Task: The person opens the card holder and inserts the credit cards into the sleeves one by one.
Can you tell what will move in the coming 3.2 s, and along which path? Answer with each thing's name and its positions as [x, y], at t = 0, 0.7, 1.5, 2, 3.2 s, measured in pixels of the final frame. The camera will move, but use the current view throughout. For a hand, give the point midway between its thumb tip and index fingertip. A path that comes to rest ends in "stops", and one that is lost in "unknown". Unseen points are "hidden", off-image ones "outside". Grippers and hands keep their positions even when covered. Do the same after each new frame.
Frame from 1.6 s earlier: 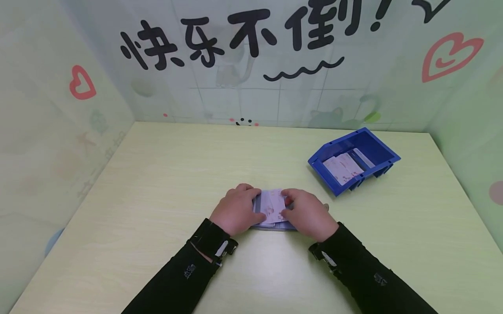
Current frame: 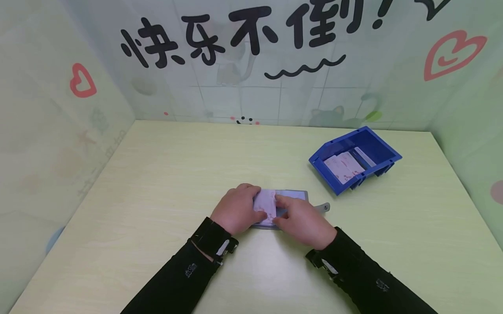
right hand: [269, 207] [267, 210] [321, 162] [331, 158] [334, 164]

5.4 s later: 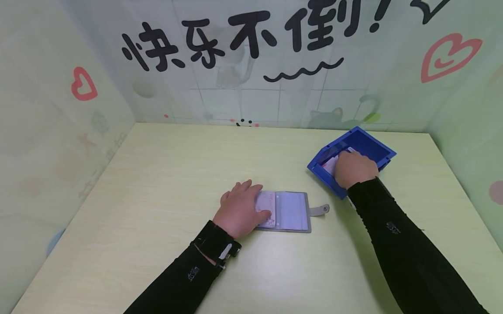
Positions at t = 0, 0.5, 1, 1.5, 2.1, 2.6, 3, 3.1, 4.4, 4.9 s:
pale pink floral card: [334, 164] [334, 167] [339, 165] [331, 170] [286, 198] [270, 201] [269, 206] [270, 207] [281, 209] [286, 208]
left hand: [262, 198] [262, 198] [262, 198] [266, 195] [274, 188] [262, 188] [261, 192] [263, 193] [269, 195] [272, 195]
right hand: [336, 164] [334, 163] [336, 156] [329, 161] [289, 185] [290, 197] stops

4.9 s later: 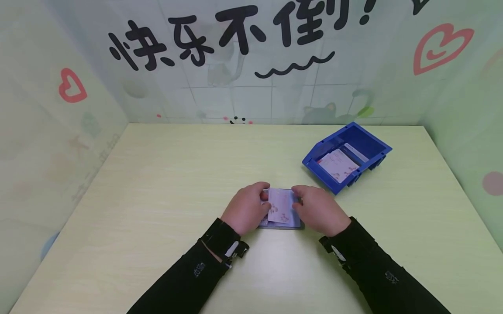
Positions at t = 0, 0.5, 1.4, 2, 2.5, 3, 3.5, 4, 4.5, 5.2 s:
pale pink floral card: [280, 206] [282, 207] [283, 208] [284, 208] [283, 207] [280, 204] [274, 204] [267, 206] [265, 207] [263, 210]
left hand: [266, 193] [270, 196] [273, 200] [273, 206] [274, 202] [273, 200] [256, 193] stops
right hand: [287, 195] [288, 194] [288, 193] [290, 189] [290, 187] [284, 190] [276, 197] [271, 202] stops

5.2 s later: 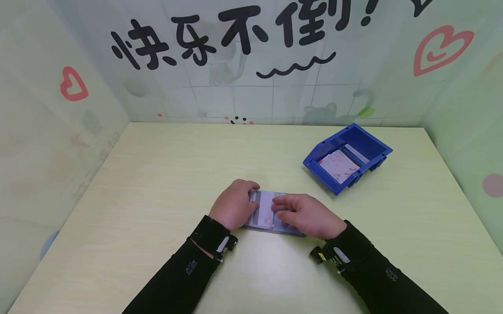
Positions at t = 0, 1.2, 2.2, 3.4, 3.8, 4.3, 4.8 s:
pale pink floral card: [340, 166] [340, 166] [327, 164] [288, 203] [286, 206] [279, 206] [272, 206]
right hand: [270, 204] [331, 167] [332, 159] [287, 192] [284, 195] [282, 194] [277, 197]

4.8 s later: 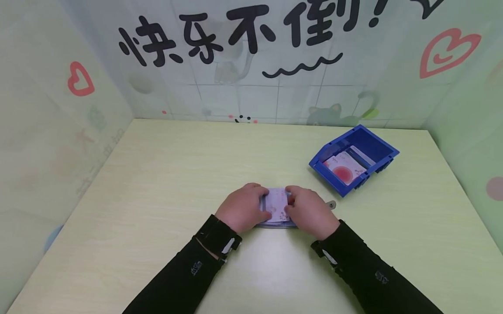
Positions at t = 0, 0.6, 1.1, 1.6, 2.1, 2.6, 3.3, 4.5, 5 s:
white card with red circle: [345, 168] [345, 168] [345, 168] [345, 168] [345, 168] [345, 168] [337, 162] [348, 162] [353, 156]
right hand: [281, 196] [275, 199] [304, 173] [337, 166] [337, 171] [337, 171] [338, 164] [341, 157] [339, 156]

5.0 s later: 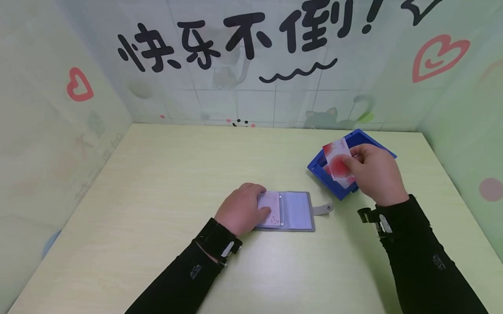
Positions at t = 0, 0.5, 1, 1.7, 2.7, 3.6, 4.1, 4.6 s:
white card with red circle: [339, 160] [291, 193] [281, 199] [277, 206] [284, 208] [293, 208] stops
left hand: [263, 198] [276, 190] [268, 189] [268, 196] [273, 201] [280, 203] stops
right hand: [335, 159] [293, 188] [290, 194] [294, 199] [296, 197] stops

